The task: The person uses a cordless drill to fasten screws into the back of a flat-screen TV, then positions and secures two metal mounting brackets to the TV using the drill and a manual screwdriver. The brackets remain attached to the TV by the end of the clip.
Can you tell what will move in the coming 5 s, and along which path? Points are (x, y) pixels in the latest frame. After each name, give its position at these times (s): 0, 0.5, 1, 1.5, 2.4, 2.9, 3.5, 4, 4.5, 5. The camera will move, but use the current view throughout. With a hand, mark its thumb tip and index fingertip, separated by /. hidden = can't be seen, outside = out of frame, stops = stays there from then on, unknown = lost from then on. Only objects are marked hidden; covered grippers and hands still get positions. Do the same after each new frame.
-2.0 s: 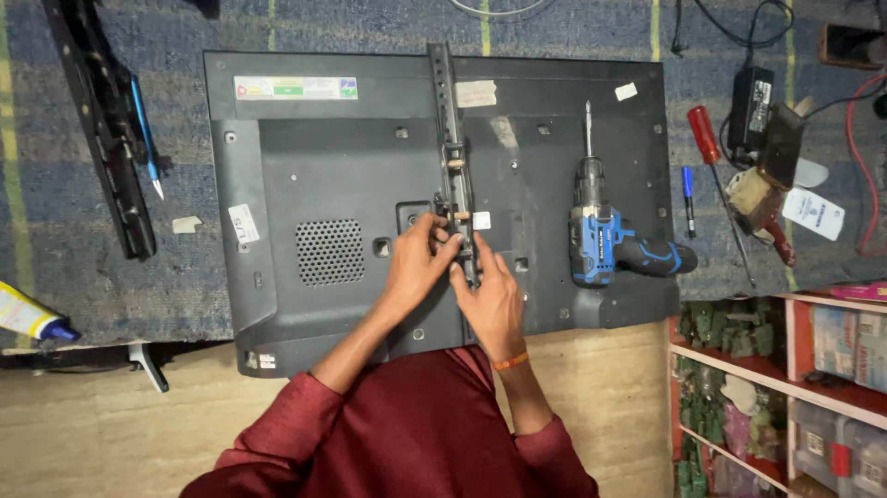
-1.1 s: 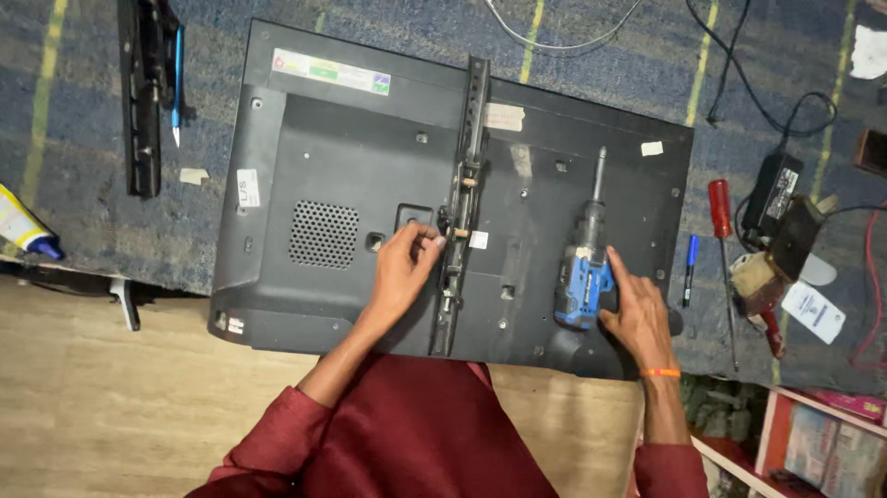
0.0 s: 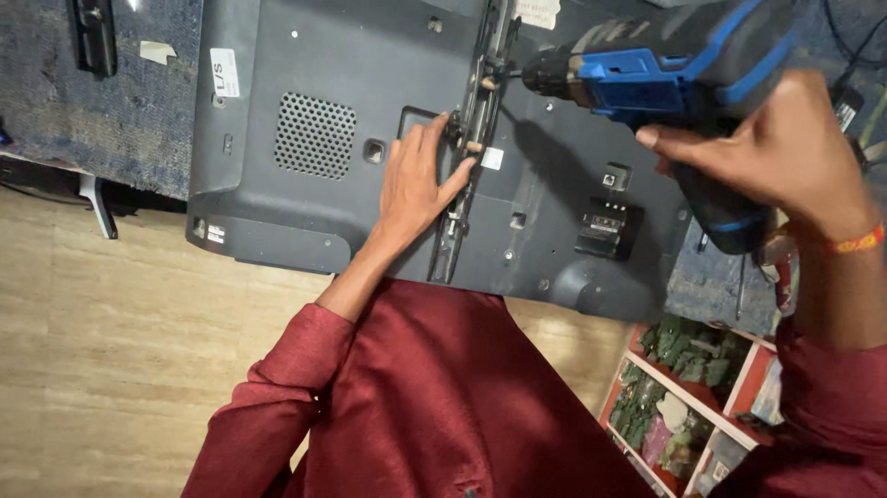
blue and black cordless drill: (672, 76) (662, 41) (553, 41) (584, 22) outside (647, 0) (642, 19) (619, 16) (611, 11) (620, 32)
black metal mounting bracket: (478, 118) (480, 114) (477, 114) (475, 111) (480, 98) stops
left hand: (470, 164)/(444, 114) (469, 160)/(443, 111) (466, 156)/(440, 109) (465, 153)/(442, 109) (519, 137)/(466, 88) (526, 137)/(465, 91) (512, 136)/(467, 97) (498, 144)/(472, 103) (493, 141)/(473, 111) (492, 141)/(475, 121)
right hand: (649, 142)/(665, 111) (658, 93)/(659, 51) (655, 77)/(657, 44) (661, 61)/(665, 30) (669, 46)/(671, 21) (683, 43)/(669, 2) (664, 66)/(648, 9) (656, 64)/(637, 7) (658, 79)/(645, 18) (661, 82)/(656, 55)

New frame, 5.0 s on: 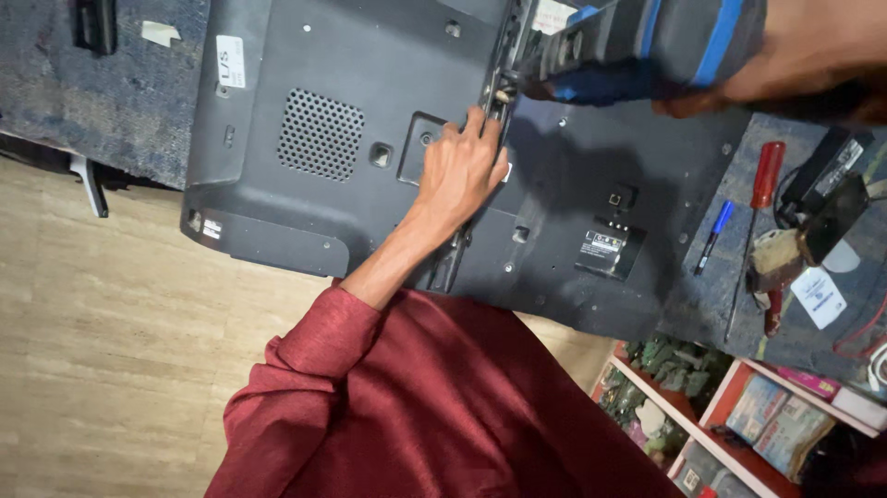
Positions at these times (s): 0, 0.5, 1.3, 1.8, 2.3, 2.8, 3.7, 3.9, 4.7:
blue and black cordless drill: (644, 55) (656, 45) (618, 51) (623, 37) (645, 36) (683, 188) (575, 171) (620, 152) (660, 110)
red-handled screwdriver: (753, 224) (753, 224) (753, 224) (753, 224) (753, 224) (753, 224) (753, 224) (753, 224) (880, 162)
black metal mounting bracket: (499, 113) (497, 112) (491, 117) (494, 113) (494, 113) (487, 124) (453, 122) (455, 120) (471, 125)
left hand: (503, 153)/(487, 130) (500, 155)/(487, 131) (496, 155)/(484, 129) (496, 153)/(485, 129) (496, 151)/(486, 125) (471, 132)/(456, 95) (435, 156)/(414, 135) (433, 156)/(416, 139) (455, 155)/(436, 146)
right hand: (680, 110)/(677, 81) (668, 82)/(651, 62) (658, 120)/(666, 74) (646, 109)/(668, 84) (648, 129)/(655, 76) (643, 229)/(696, 126) (613, 200)/(599, 134) (646, 188)/(657, 117) (846, 173)/(846, 180)

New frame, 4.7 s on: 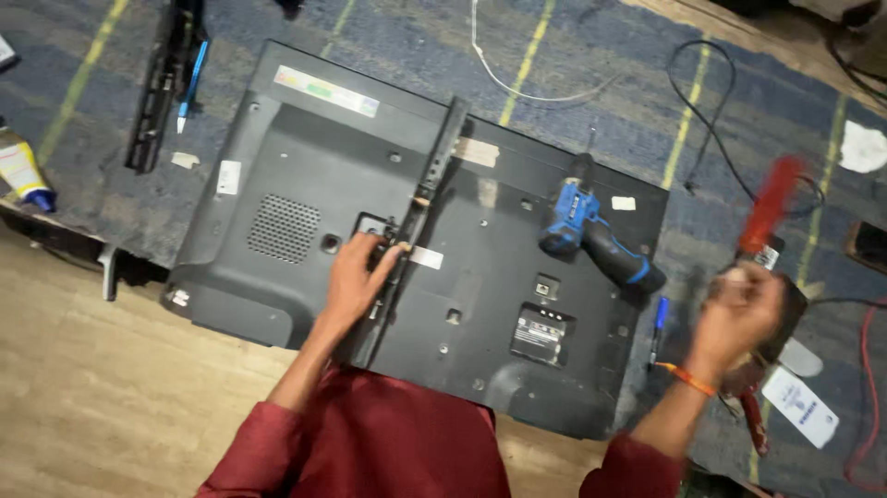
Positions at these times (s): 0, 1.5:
red-handled screwdriver: (748, 256) (511, 160)
right hand: (734, 268)/(738, 274) (517, 167)/(534, 149)

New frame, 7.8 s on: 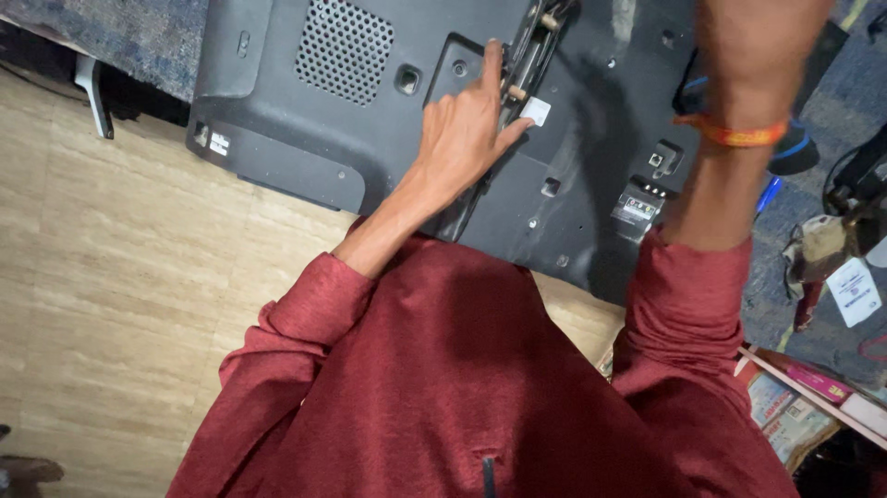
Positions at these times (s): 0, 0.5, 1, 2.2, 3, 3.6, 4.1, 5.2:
blue and black cordless drill: (700, 94) (700, 94) (700, 94) (700, 94) (700, 94) (700, 94) (700, 94) (726, 51)
red-handled screwdriver: hidden hidden hidden outside outside (612, 16) (617, 62) (818, 162)
black metal mounting bracket: hidden hidden hidden outside outside outside outside (619, 67)
left hand: (526, 122)/(488, 35) (527, 124)/(489, 34) (532, 124)/(491, 34) outside outside outside (333, 31)/(331, 47) (509, 197)/(506, 188)

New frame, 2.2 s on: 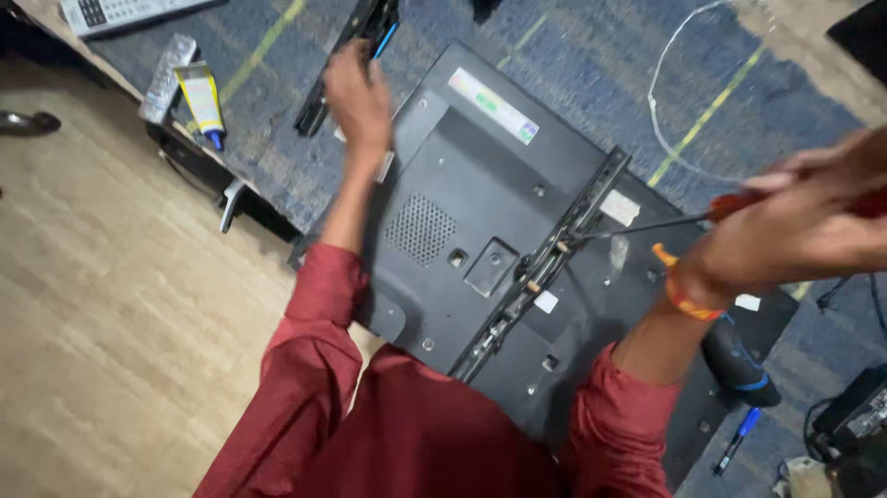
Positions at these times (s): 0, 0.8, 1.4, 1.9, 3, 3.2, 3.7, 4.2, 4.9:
blue and black cordless drill: (723, 346) (723, 346) (723, 346) (723, 346) (714, 318) (715, 304) (799, 256) (787, 261) (787, 261)
red-handled screwdriver: (700, 217) (757, 175) (613, 250) (615, 283) (792, 411) stops
black metal mounting bracket: (363, 35) outside (448, 88) (502, 157) (610, 292) (632, 302) (672, 322) (682, 326) (683, 338)
left hand: (379, 61)/(365, 47) (328, 40)/(329, 45) (385, 141)/(384, 140) (418, 229)/(412, 234) (514, 367)/(512, 358) (539, 367)/(541, 354) (582, 383)/(592, 359) (604, 395)/(611, 374) (605, 389)/(607, 373)
right hand: (837, 177)/(837, 173) (707, 199)/(713, 179) (608, 289)/(618, 278) (607, 310)/(613, 303) (679, 336)/(730, 302) (688, 313)/(731, 274) (762, 270)/(819, 247) (677, 369)/(700, 341) (694, 356)/(703, 343)

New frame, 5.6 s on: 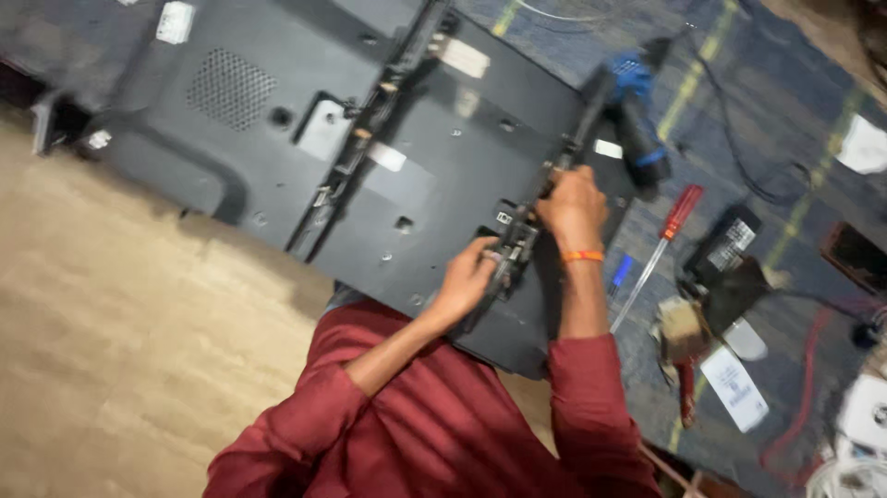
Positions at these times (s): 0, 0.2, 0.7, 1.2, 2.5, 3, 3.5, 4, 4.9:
black metal mounting bracket: (543, 194) (546, 189) (556, 195) (563, 196) (528, 186) (452, 149) (445, 160) (443, 170) (444, 175)
left hand: (495, 254)/(499, 238) (498, 254)/(499, 237) (516, 271)/(503, 266) (515, 279)/(501, 282) (469, 272)/(456, 264) (401, 227)/(399, 217) (390, 249)/(383, 237) (389, 252)/(384, 238) (392, 252)/(402, 192)
right hand: (541, 202)/(551, 183) (546, 199)/(553, 182) (560, 208)/(570, 195) (561, 217)/(571, 205) (529, 198)/(535, 193) (454, 149)/(460, 144) (446, 158)/(451, 155) (447, 164)/(452, 159) (480, 151)/(480, 153)

